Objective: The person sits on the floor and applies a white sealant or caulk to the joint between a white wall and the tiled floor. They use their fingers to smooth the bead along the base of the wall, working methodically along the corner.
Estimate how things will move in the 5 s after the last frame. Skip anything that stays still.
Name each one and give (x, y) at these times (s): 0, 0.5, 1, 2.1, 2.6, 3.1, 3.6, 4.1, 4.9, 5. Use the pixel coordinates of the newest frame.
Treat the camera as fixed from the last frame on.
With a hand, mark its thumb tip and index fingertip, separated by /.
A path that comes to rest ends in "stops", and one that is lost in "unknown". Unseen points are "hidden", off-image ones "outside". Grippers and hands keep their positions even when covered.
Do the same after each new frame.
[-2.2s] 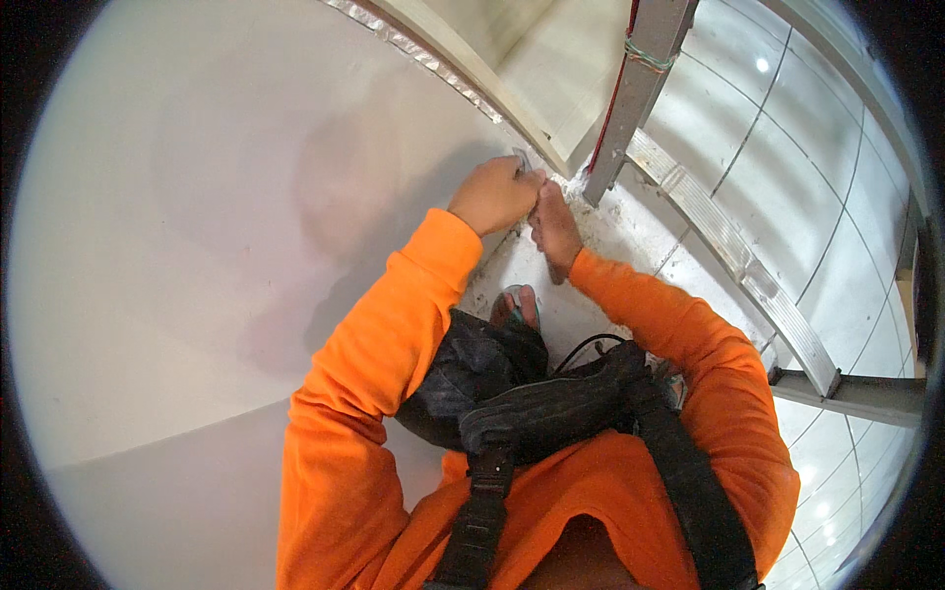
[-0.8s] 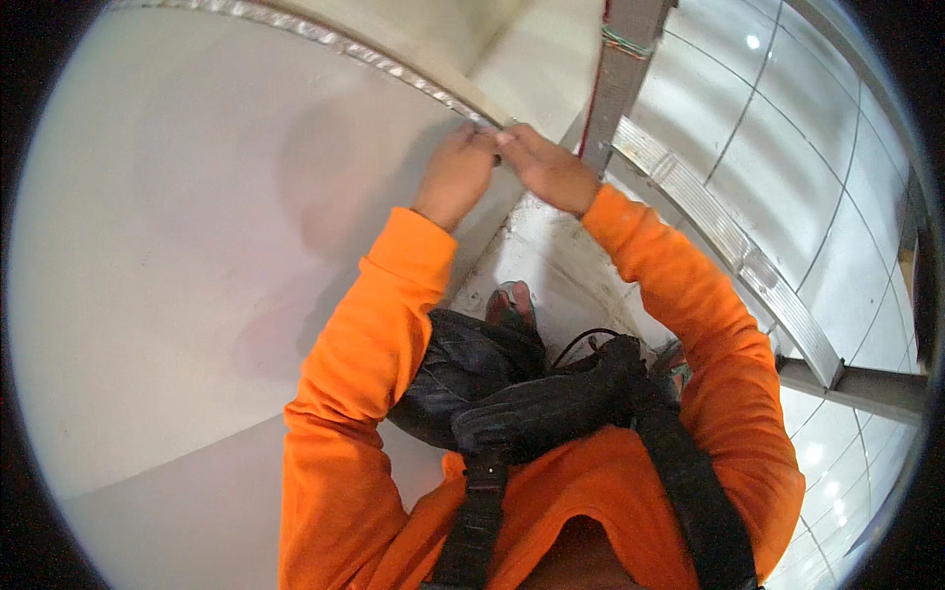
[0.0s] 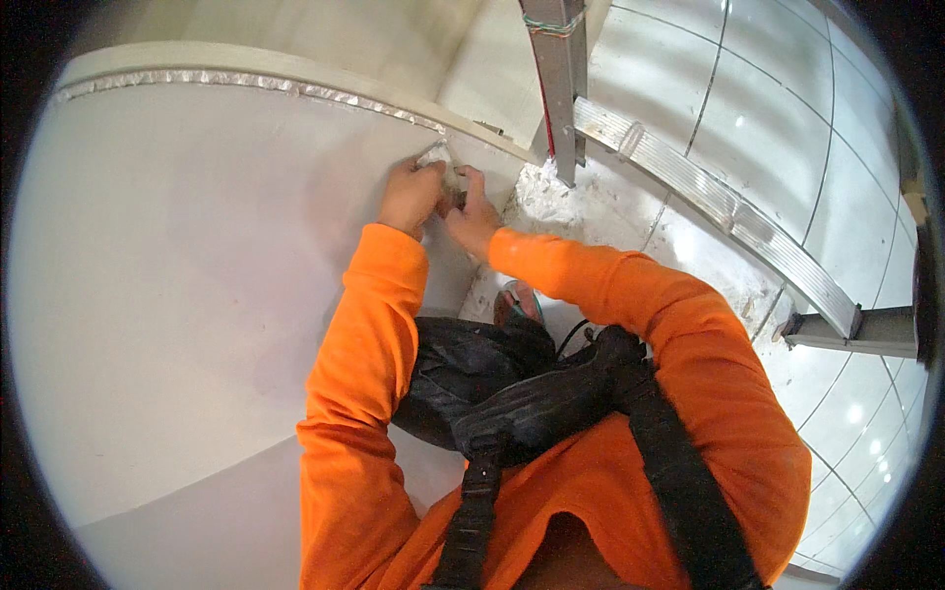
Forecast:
metal putty knife with wooden handle: (446, 171) (483, 157) (484, 150) (489, 156) (484, 145) (451, 172) (467, 180) (482, 154) (467, 167) (468, 163)
left hand: (443, 162)/(445, 162) (482, 160)/(482, 158) (481, 147)/(482, 155) (492, 158)/(470, 155) (472, 140)/(482, 161) (441, 168)/(447, 174) (462, 172)/(462, 176) (480, 156)/(474, 163) (453, 155)/(456, 166) (455, 151)/(457, 162)
right hand: (437, 199)/(460, 171) (484, 166)/(484, 155) (486, 154)/(483, 156) (486, 158)/(487, 158) (480, 156)/(484, 152) (435, 193)/(462, 163) (457, 198)/(475, 179) (483, 166)/(482, 158) (453, 184)/(471, 163) (456, 181)/(473, 162)

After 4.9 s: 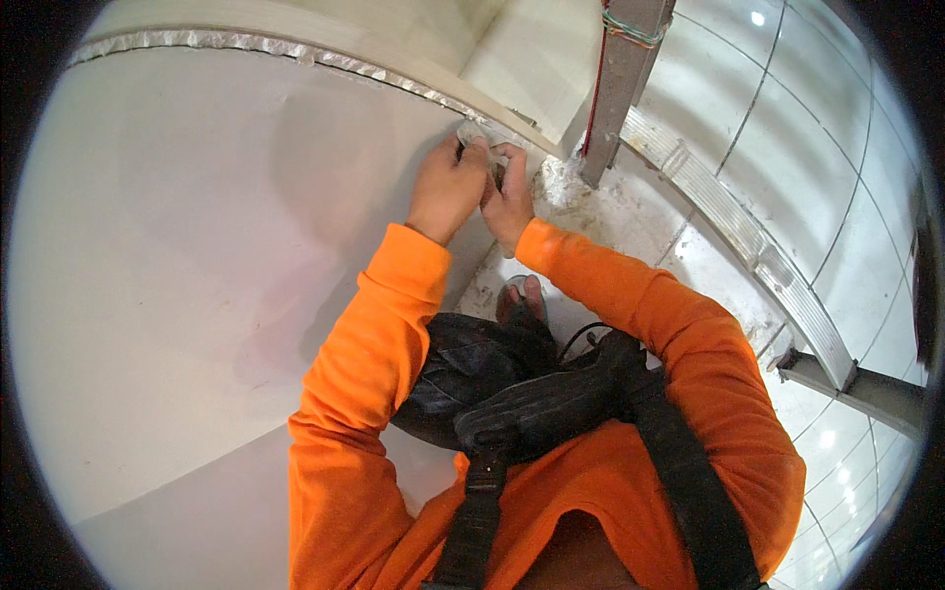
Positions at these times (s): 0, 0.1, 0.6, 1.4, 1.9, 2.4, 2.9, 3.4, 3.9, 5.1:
metal putty knife with wooden handle: (489, 158) (490, 154) (510, 147) (502, 153) (507, 152) (491, 160) (501, 171) (510, 155) (514, 142) (514, 156)
left hand: (476, 144)/(476, 155) (479, 141)/(478, 151) (492, 142)/(483, 163) (480, 142)/(476, 155) (483, 139)/(478, 157) (464, 145)/(462, 157) (488, 160)/(485, 172) (499, 152)/(490, 151) (498, 138)/(489, 147) (503, 153)/(493, 163)
right hand: (470, 174)/(492, 152) (474, 171)/(494, 152) (498, 161)/(514, 150) (485, 165)/(501, 155) (490, 161)/(504, 153) (470, 175)/(488, 155) (487, 188)/(504, 166) (506, 169)/(517, 156) (508, 157)/(519, 153) (506, 173)/(521, 157)

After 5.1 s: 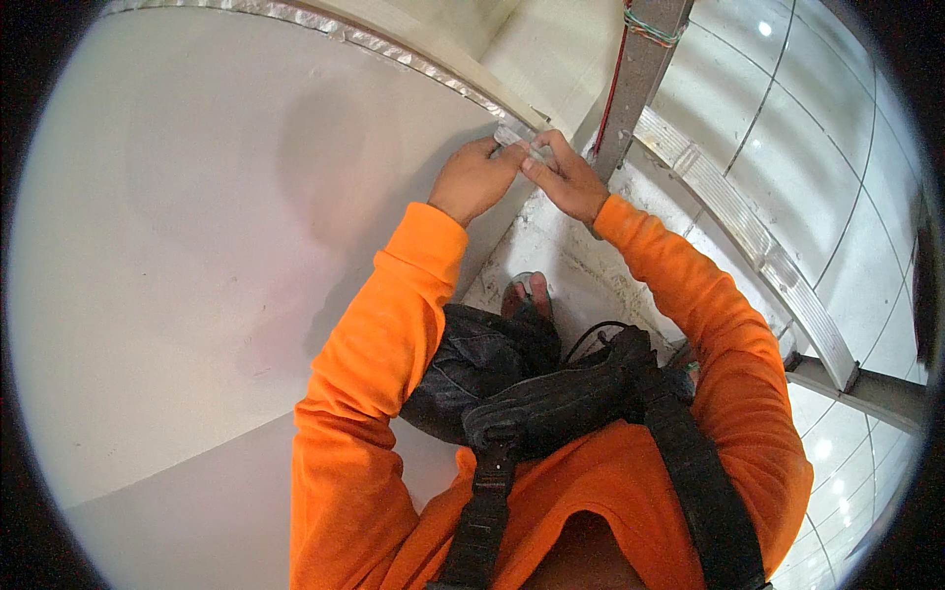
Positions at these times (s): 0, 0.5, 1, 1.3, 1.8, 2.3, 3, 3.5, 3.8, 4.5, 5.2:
metal putty knife with wooden handle: (530, 150) (534, 143) (537, 135) (529, 137) (501, 145) (504, 158) (534, 165) (545, 163) (544, 160) (545, 156) (496, 170)
left hand: (520, 146)/(509, 156) (521, 134)/(507, 152) (528, 122)/(520, 142) (519, 119)/(517, 138) (496, 135)/(499, 151) (491, 150)/(492, 158) (504, 136)/(507, 140) (530, 142)/(523, 148) (531, 137)/(524, 142) (529, 125)/(526, 138) (501, 165)/(503, 155)
right hand: (521, 167)/(535, 152) (524, 155)/(535, 149) (525, 145)/(538, 151) (519, 144)/(531, 141) (495, 164)/(518, 148) (485, 177)/(520, 154) (537, 196)/(541, 153) (550, 188)/(544, 154) (550, 184)/(544, 154) (547, 176)/(541, 151) (484, 220)/(510, 173)

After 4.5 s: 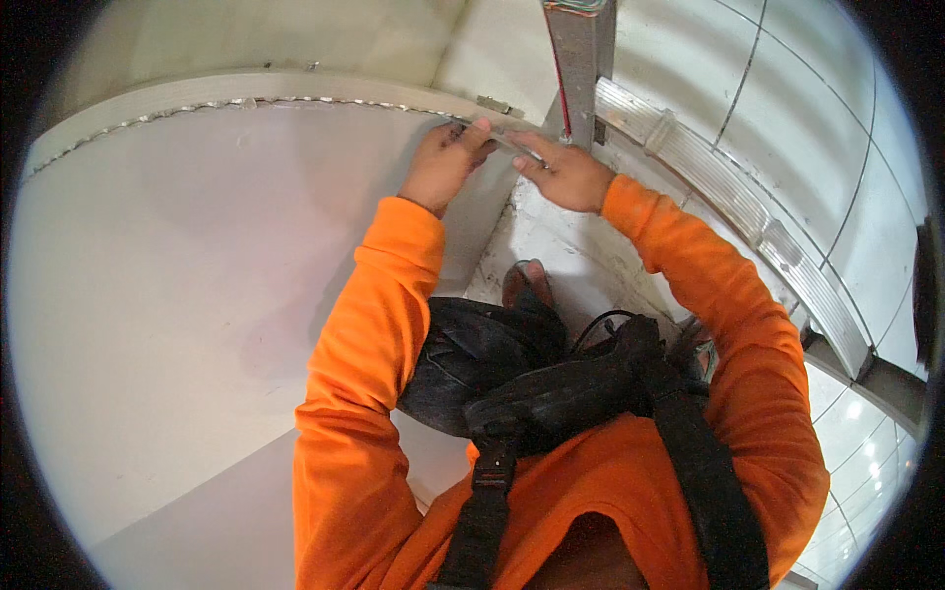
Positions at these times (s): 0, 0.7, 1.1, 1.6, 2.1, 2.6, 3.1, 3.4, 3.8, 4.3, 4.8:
metal putty knife with wooden handle: (511, 145) (469, 162) (510, 146) (517, 146) (515, 158) (512, 162) (466, 172) (504, 181) (502, 162) (487, 168) (516, 162)
left hand: (484, 119)/(489, 129) (469, 160)/(473, 147) (496, 147)/(498, 144) (513, 161)/(482, 138) (511, 163)/(501, 154) (502, 155)/(501, 161) (466, 175)/(460, 172) (491, 172)/(492, 167) (489, 165)/(478, 153) (474, 147)/(474, 153) (480, 142)/(477, 154)
right hand: (515, 166)/(509, 139) (465, 213)/(487, 162) (528, 177)/(527, 142) (528, 157)/(522, 147) (525, 173)/(523, 156) (517, 179)/(516, 158) (461, 202)/(475, 172) (512, 196)/(512, 173) (515, 180)/(514, 163) (493, 190)/(498, 166) (491, 164)/(501, 160)

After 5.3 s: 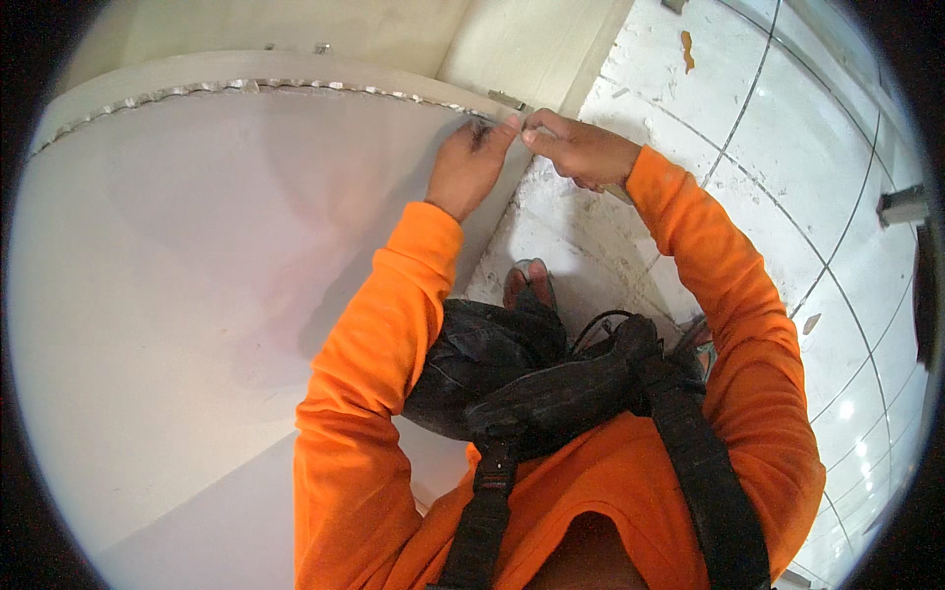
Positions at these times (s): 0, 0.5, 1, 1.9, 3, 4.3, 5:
metal putty knife with wooden handle: (526, 127) (515, 132) (479, 154) (636, 164) (531, 127) (546, 151) (535, 128)
left hand: (510, 122)/(499, 133) (494, 114)/(504, 132) (477, 144)/(479, 138) (580, 118)/(573, 121) (537, 286)/(508, 269) (527, 273)/(502, 262) (527, 273)/(501, 262)
right hand: (523, 137)/(531, 138) (496, 138)/(522, 144) (465, 179)/(493, 158) (660, 200)/(636, 157) (536, 143)/(520, 116) (541, 169)/(534, 137) (533, 144)/(518, 116)

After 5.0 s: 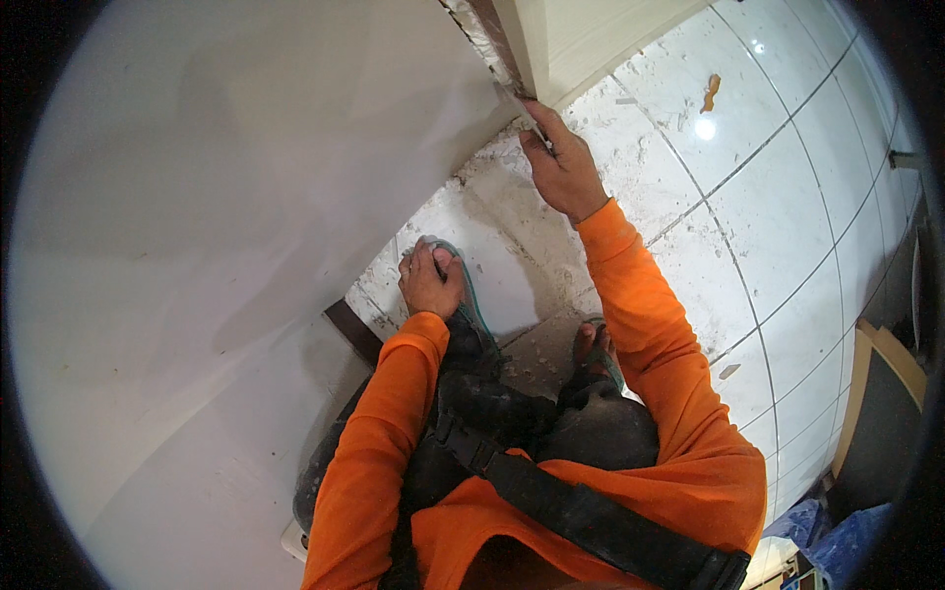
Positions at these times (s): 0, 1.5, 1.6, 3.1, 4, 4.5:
metal putty knife with wooden handle: (534, 124) (469, 122) (477, 122) (520, 122) (516, 153) (537, 131)
right hand: (525, 140)/(520, 102) (454, 144)/(491, 98) (464, 144)/(499, 99) (517, 141)/(514, 103) (507, 160)/(519, 129) (532, 140)/(531, 116)

